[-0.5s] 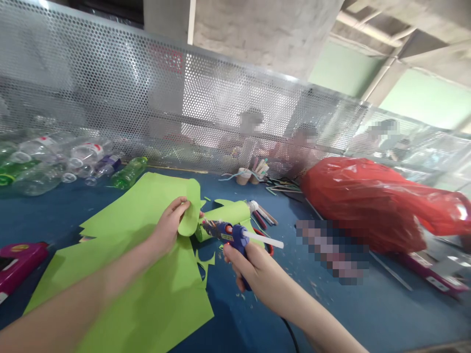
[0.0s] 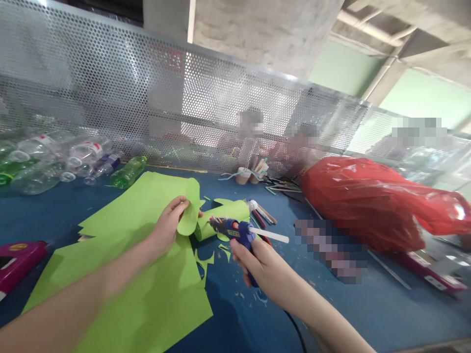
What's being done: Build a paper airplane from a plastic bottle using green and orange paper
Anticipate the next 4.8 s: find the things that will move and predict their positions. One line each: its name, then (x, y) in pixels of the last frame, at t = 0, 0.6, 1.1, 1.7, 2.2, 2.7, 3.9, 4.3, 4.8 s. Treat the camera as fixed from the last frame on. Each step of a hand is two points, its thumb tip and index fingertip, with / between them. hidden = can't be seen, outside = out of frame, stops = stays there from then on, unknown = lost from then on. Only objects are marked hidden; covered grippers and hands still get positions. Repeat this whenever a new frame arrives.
blue hot glue gun: (239, 231) (235, 231) (247, 228) (248, 227) (240, 232) (243, 230) (238, 236) (241, 235) (249, 230)
right hand: (229, 240)/(235, 258) (226, 240)/(234, 259) (236, 237)/(243, 255) (238, 235)/(244, 253) (229, 241)/(239, 261) (232, 239)/(241, 259) (225, 246)/(232, 263) (229, 242)/(233, 257) (237, 237)/(244, 258)

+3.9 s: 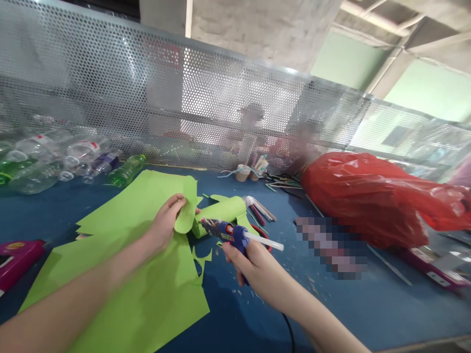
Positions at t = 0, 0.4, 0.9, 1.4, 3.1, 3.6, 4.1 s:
blue hot glue gun: (233, 233) (238, 232) (245, 227) (289, 241) (280, 256) stops
green paper tail piece: (187, 206) (187, 206) (187, 206) (186, 204) (206, 217) stops
bottle airplane wrapped in green paper: (221, 211) (221, 211) (221, 211) (221, 211) (220, 216) (219, 219) (219, 220)
left hand: (188, 199)/(187, 198) (188, 199)/(186, 198) (188, 198)/(187, 199) (186, 198)/(185, 197) (206, 234)/(198, 200) (207, 233)/(197, 203) (206, 234)/(198, 204)
right hand: (221, 243)/(229, 260) (225, 239)/(230, 254) (233, 234)/(241, 255) (293, 256)/(287, 244) (212, 211)/(211, 211) (209, 215)/(213, 215) (209, 215)/(215, 218)

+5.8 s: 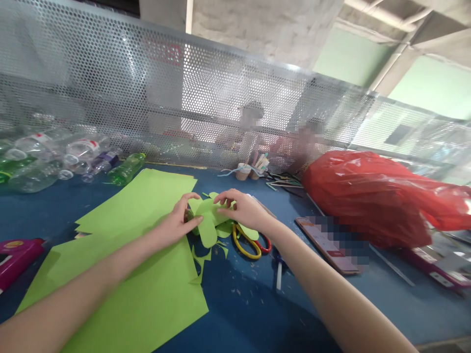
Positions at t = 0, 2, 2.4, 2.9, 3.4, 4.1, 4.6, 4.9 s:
green paper tail piece: (207, 220) hidden (199, 203) (204, 211) (210, 219) (212, 208) (219, 209) (218, 206)
bottle airplane wrapped in green paper: (222, 215) hidden (220, 183) (223, 183) (214, 183) (207, 182) (194, 191) (192, 191)
right hand: (220, 209)/(215, 204) (291, 247)/(287, 229) (217, 206)/(211, 204) (217, 210)/(216, 199) (216, 215)/(223, 199) (222, 207)/(216, 206) (222, 207)/(207, 213) (225, 205)/(205, 215)

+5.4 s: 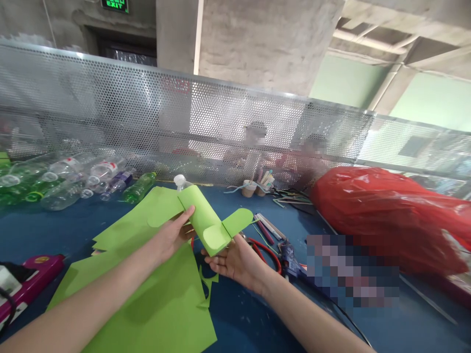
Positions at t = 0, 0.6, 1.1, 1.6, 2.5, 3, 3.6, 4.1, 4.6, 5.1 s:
green paper tail piece: (225, 230) (228, 209) (235, 213) (231, 219) (233, 209) (227, 202) (227, 196) stops
bottle airplane wrapped in green paper: (200, 212) (198, 208) (201, 211) (195, 214) (204, 209) (202, 205) (206, 200) stops
large green paper sheet: (148, 307) (148, 307) (148, 307) (148, 307) (148, 307) (148, 307) (148, 307) (137, 311) (138, 306) (121, 313)
curved green paper scrap: (208, 283) (208, 283) (208, 283) (208, 283) (208, 283) (208, 283) (208, 283) (207, 282) (215, 284) (223, 275)
left hand: (196, 207)/(200, 207) (194, 208)/(194, 203) (209, 228)/(206, 208) (208, 227)/(209, 212) (189, 223)/(186, 208) (183, 215)/(181, 207) (188, 217)/(189, 216) (183, 258)/(192, 223) (176, 260)/(184, 240) (173, 214)/(176, 241)
right hand: (225, 226)/(208, 240) (220, 233)/(226, 217) (225, 227)/(228, 218) (219, 236)/(227, 218) (224, 226)/(228, 211) unknown

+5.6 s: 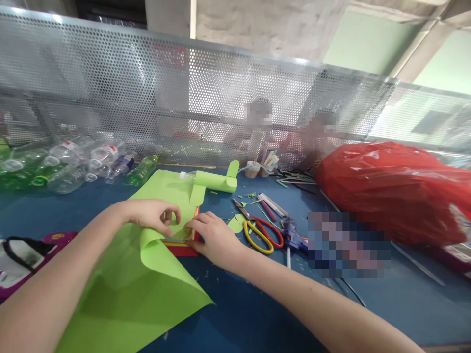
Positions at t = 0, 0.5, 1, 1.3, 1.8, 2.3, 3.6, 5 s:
large green paper sheet: (132, 284) (128, 286) (126, 289) (128, 289) (128, 291) (126, 291) (144, 286) (144, 285)
orange paper sheet: hidden hidden hidden hidden (183, 228) (181, 225) (191, 231) (198, 218)
left hand: (173, 237)/(177, 226) (170, 243)/(178, 222) (173, 232)/(177, 219) (173, 233)/(176, 221) (173, 233)/(177, 222) (175, 224)/(175, 220) (190, 238)/(189, 222) (193, 236)/(195, 215)
right hand: (190, 241)/(185, 232) (188, 227)/(186, 229) (196, 223)/(193, 223) (190, 232)/(189, 229) (190, 221)/(191, 226) (188, 224)/(192, 221) (194, 231)/(191, 231) (193, 225)/(203, 216)

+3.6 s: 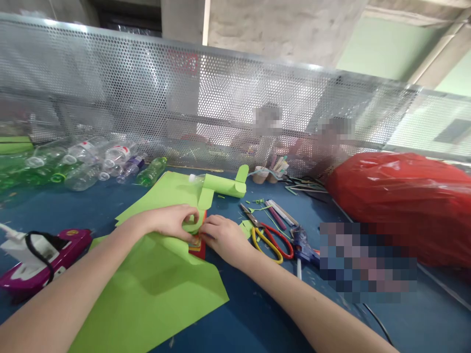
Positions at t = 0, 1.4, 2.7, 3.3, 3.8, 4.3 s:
large green paper sheet: (151, 289) (150, 288) (159, 290) (159, 290) (148, 273) (144, 272)
notched green paper sheet: (166, 194) (166, 193) (156, 200) (157, 199) (171, 195) (171, 195)
orange paper sheet: (198, 235) (205, 223) (222, 242) (288, 274) (325, 264) (282, 185)
left hand: (197, 243)/(196, 226) (200, 241)/(203, 219) (205, 220)/(204, 207) (205, 204)/(204, 202) (180, 211)/(188, 200) (210, 181)/(216, 198)
right hand: (201, 235)/(198, 236) (200, 229)/(210, 220) (250, 253)/(236, 248) (364, 292)/(349, 260) (400, 253)/(394, 224) (318, 192)/(349, 147)

